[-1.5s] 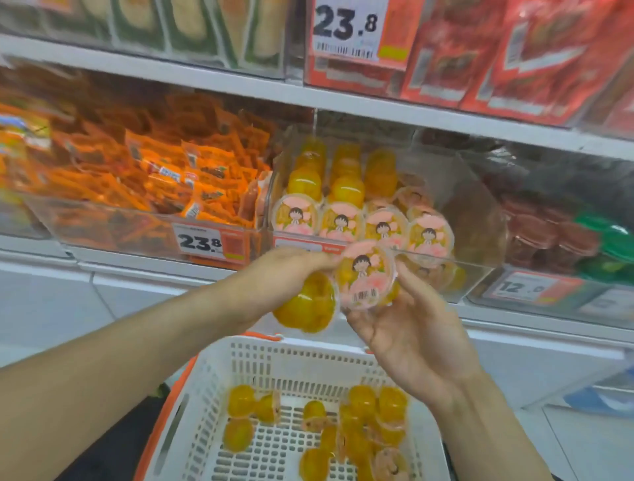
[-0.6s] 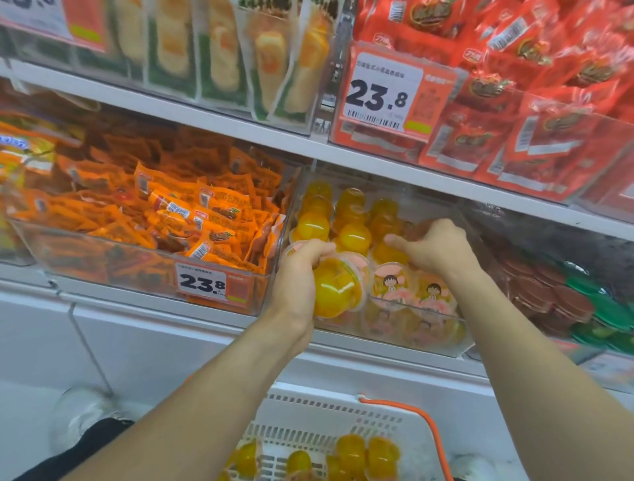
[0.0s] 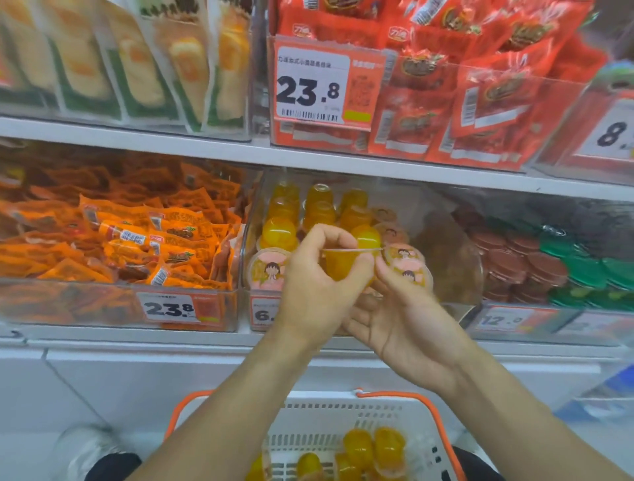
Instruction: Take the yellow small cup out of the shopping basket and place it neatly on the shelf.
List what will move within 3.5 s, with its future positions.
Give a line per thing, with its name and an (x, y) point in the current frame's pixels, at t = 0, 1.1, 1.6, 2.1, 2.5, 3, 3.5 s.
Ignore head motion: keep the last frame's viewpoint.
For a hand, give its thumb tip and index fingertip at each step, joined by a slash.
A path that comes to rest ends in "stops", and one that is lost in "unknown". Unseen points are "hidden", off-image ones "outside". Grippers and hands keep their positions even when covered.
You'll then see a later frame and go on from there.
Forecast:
yellow jelly cup: (347, 265) (393, 217) (386, 205) stops
left hand: (372, 255)/(361, 244) (358, 277)/(357, 275) (349, 275)/(349, 278) (352, 309)/(348, 309) outside/(288, 460) outside outside
right hand: (370, 260)/(334, 260) (388, 199)/(408, 207) (391, 202)/(400, 219) (429, 249)/(429, 243) (355, 479)/(354, 480) outside outside

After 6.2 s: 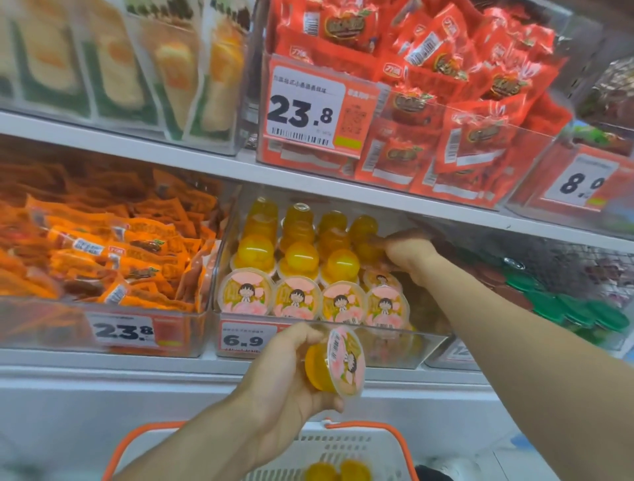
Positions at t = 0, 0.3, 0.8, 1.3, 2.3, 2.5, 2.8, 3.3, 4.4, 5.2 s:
yellow jelly cup: (335, 362) (340, 347) (335, 335) (362, 322) (382, 273) stops
left hand: (335, 340)/(346, 338) (334, 319)/(367, 332) (316, 292)/(359, 313) (327, 301)/(385, 334) (346, 324)/(383, 378) (349, 328)/(376, 371) (350, 335)/(374, 376) (349, 374)/(359, 401) outside (318, 458)/outside
right hand: (371, 244)/(378, 256) (396, 268)/(400, 257) (347, 365)/(349, 310) (370, 353)/(383, 312) (392, 256)/(398, 257) (387, 256)/(394, 256) (381, 256)/(390, 260) (447, 256)/(438, 270) outside outside/(343, 465)

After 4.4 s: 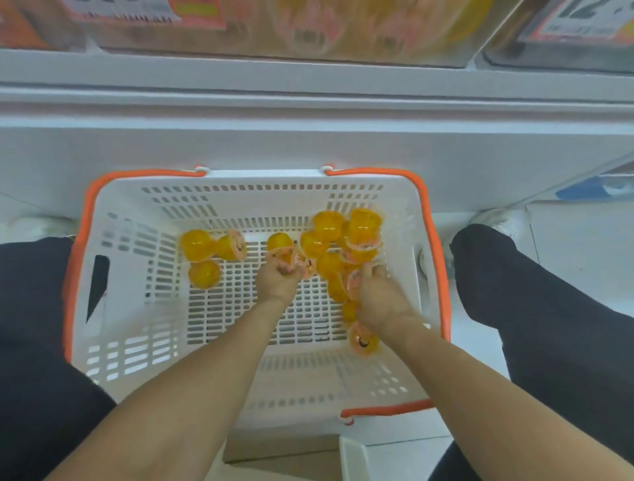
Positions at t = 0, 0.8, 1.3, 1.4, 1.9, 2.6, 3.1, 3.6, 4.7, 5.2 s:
yellow jelly cup: (347, 286) (344, 237) (345, 149) (360, 105) outside outside outside outside hidden hidden
yellow jelly cup: (301, 264) (276, 267) (302, 243) (313, 217) outside outside outside outside outside outside
left hand: (302, 268)/(291, 274) (291, 193)/(320, 256) (310, 163)/(366, 189) (320, 126)/(371, 148) unknown
right hand: (366, 302)/(367, 268) (338, 273)/(325, 200) (377, 209)/(376, 106) (409, 160)/(396, 55) unknown

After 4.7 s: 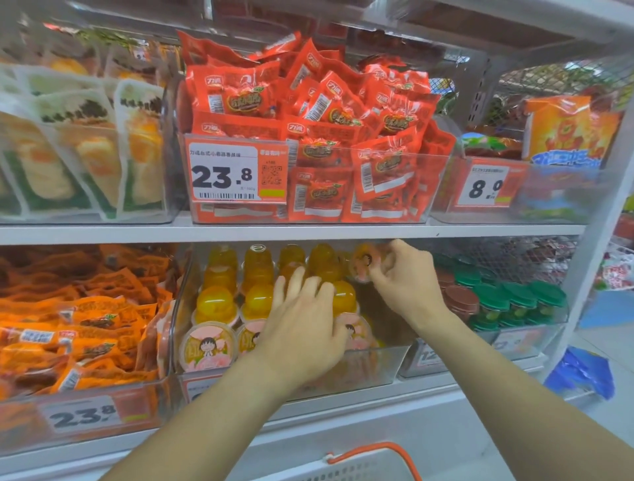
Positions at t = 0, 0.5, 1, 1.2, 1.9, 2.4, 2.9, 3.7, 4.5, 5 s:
yellow jelly cup: (363, 263) (350, 265) (350, 264) (351, 265) (351, 267) (352, 268) (359, 279) stops
left hand: (341, 310)/(336, 287) (332, 329)/(322, 300) (330, 336)/(319, 308) (332, 336)/(321, 307) (329, 339)/(321, 310) (327, 337)/(321, 309) (351, 373)/(348, 374) outside outside outside
right hand: (376, 263)/(379, 257) (354, 270)/(360, 262) (360, 274)/(358, 270) (363, 274)/(364, 270) (357, 266)/(356, 269) (372, 275)/(363, 279) (383, 305)/(375, 304) outside outside outside

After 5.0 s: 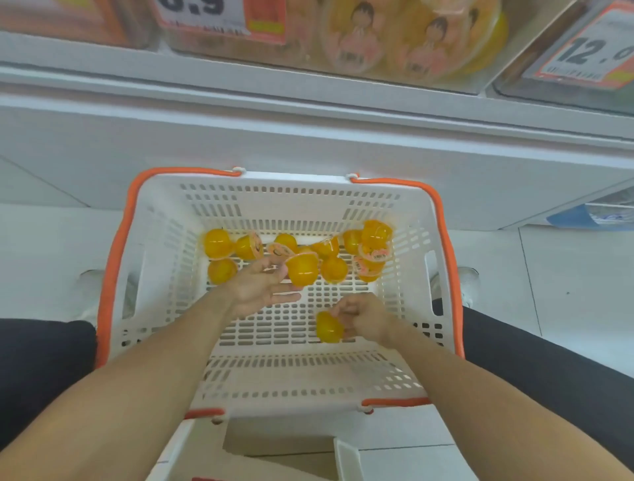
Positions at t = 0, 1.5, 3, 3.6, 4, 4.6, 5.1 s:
yellow jelly cup: (330, 326) outside outside outside stops
yellow jelly cup: (302, 268) (321, 21) outside outside outside outside outside
left hand: (289, 271)/(293, 264) outside outside outside outside outside outside
right hand: (340, 322)/(332, 319) outside outside outside outside outside outside

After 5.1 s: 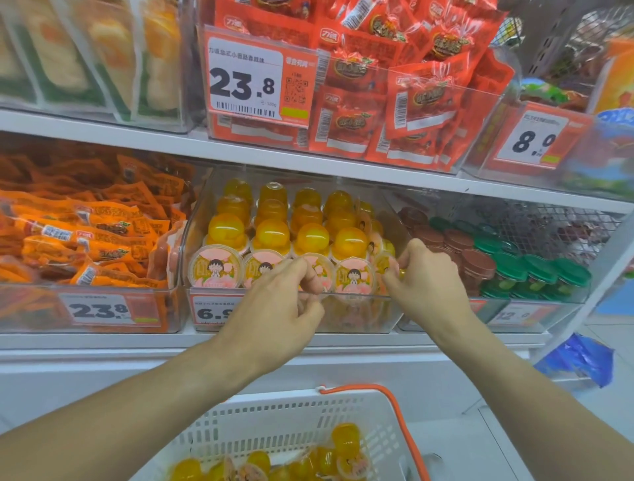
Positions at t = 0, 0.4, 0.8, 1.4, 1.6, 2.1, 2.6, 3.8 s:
yellow jelly cup: (256, 466) (256, 466) (256, 466) (256, 466) (256, 466) (256, 466) (256, 466) outside
left hand: (318, 294)/(322, 291) (320, 294)/(323, 292) (323, 299)/(327, 300) (324, 300)/(327, 303) (325, 301)/(329, 303) (323, 349)/(320, 354) outside/(205, 456) outside
right hand: (390, 260)/(405, 267) (397, 262)/(409, 287) (389, 253)/(398, 265) (384, 263)/(395, 261) (383, 264)/(391, 262) (420, 264)/(428, 296) outside outside

